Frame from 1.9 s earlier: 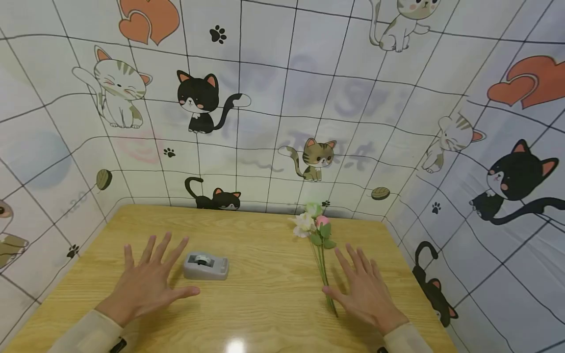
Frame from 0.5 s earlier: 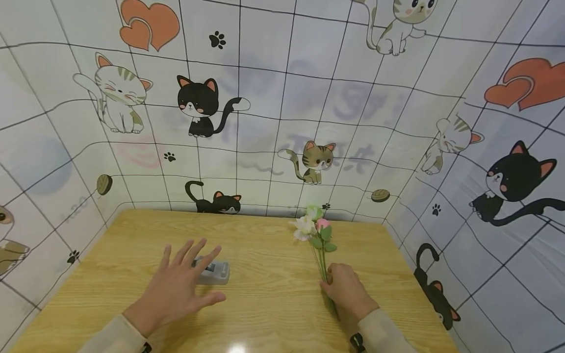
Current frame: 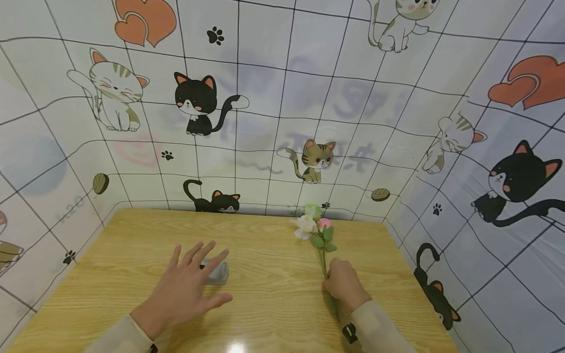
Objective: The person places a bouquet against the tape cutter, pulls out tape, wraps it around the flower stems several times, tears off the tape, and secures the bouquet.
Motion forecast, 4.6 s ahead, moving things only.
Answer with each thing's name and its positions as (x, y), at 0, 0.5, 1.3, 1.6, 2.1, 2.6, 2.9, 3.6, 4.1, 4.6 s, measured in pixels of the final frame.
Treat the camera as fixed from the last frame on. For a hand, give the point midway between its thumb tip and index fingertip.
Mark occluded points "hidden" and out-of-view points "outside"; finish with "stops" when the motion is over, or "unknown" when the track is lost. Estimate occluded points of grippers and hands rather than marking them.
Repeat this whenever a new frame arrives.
bouquet of white, pink and green flowers: (321, 247) (321, 248) (319, 247) (311, 247) (294, 245) (274, 247) (263, 251) (252, 256) (251, 256) (250, 252)
left hand: (233, 273) (242, 277) (252, 282) (251, 282) (240, 278) (222, 270) (214, 267) (205, 266) stops
right hand: (333, 284) (332, 283) (332, 285) (321, 283) (303, 281) (281, 284) (271, 291) (260, 299) (255, 294) (245, 275)

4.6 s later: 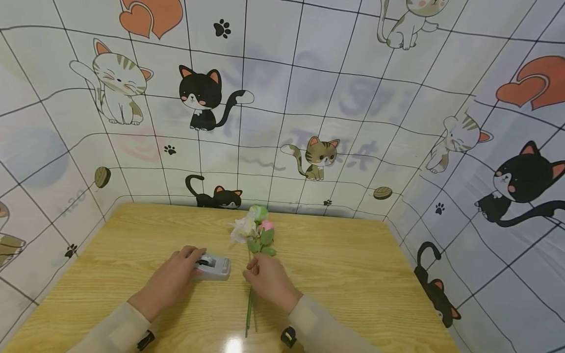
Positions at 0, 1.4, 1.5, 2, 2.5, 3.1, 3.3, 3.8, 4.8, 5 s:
right hand: (248, 272) (226, 259) (228, 259) (264, 252) (273, 263) (263, 266) (262, 265) (266, 265) (258, 268) (255, 277)

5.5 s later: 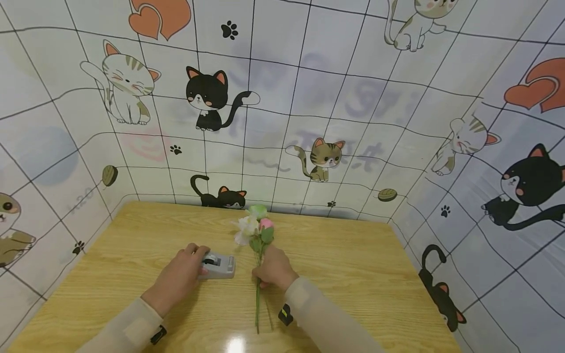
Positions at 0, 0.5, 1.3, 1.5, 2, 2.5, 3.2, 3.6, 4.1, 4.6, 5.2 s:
bouquet of white, pink and green flowers: (259, 250) (260, 250) (261, 249) (261, 247) (264, 245) (263, 244) (262, 242) (258, 239) stops
left hand: (212, 262) (222, 262) (272, 296) (271, 295) (271, 294) (268, 291) (268, 286) (264, 287) (262, 288) (263, 285) (259, 293)
right hand: (262, 273) (263, 274) (265, 274) (265, 271) (267, 261) (263, 255) (265, 252) (262, 251) (254, 252) stops

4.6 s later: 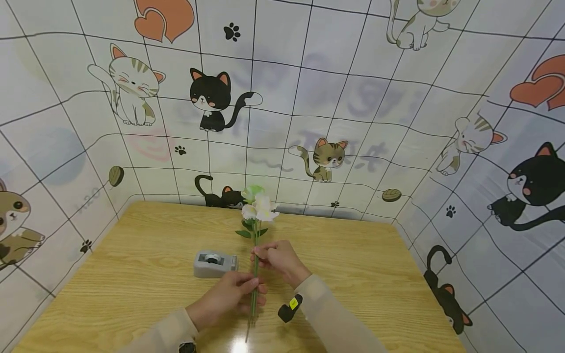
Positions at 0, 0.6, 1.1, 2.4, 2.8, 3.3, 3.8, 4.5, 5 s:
bouquet of white, pink and green flowers: (256, 240) (257, 239) (256, 241) (253, 248) (252, 250) (250, 246) (249, 245) stops
left hand: (265, 285) (261, 292) (257, 294) (259, 285) (260, 287) (258, 290) (257, 287) stops

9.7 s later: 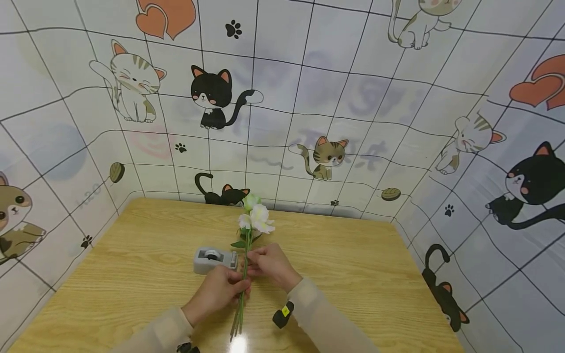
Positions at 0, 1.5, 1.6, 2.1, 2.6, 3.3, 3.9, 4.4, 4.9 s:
bouquet of white, pink and green flowers: (247, 244) (242, 249) (242, 249) (241, 249) (247, 247) (258, 241) (263, 236) (270, 233) (271, 229)
left hand: (252, 289) (249, 286) (250, 286) (249, 288) (254, 286) (260, 279) (261, 278) (267, 273) (268, 273)
right hand: (249, 257) (242, 258) (242, 259) (241, 260) (247, 259) (256, 249) (260, 244) stops

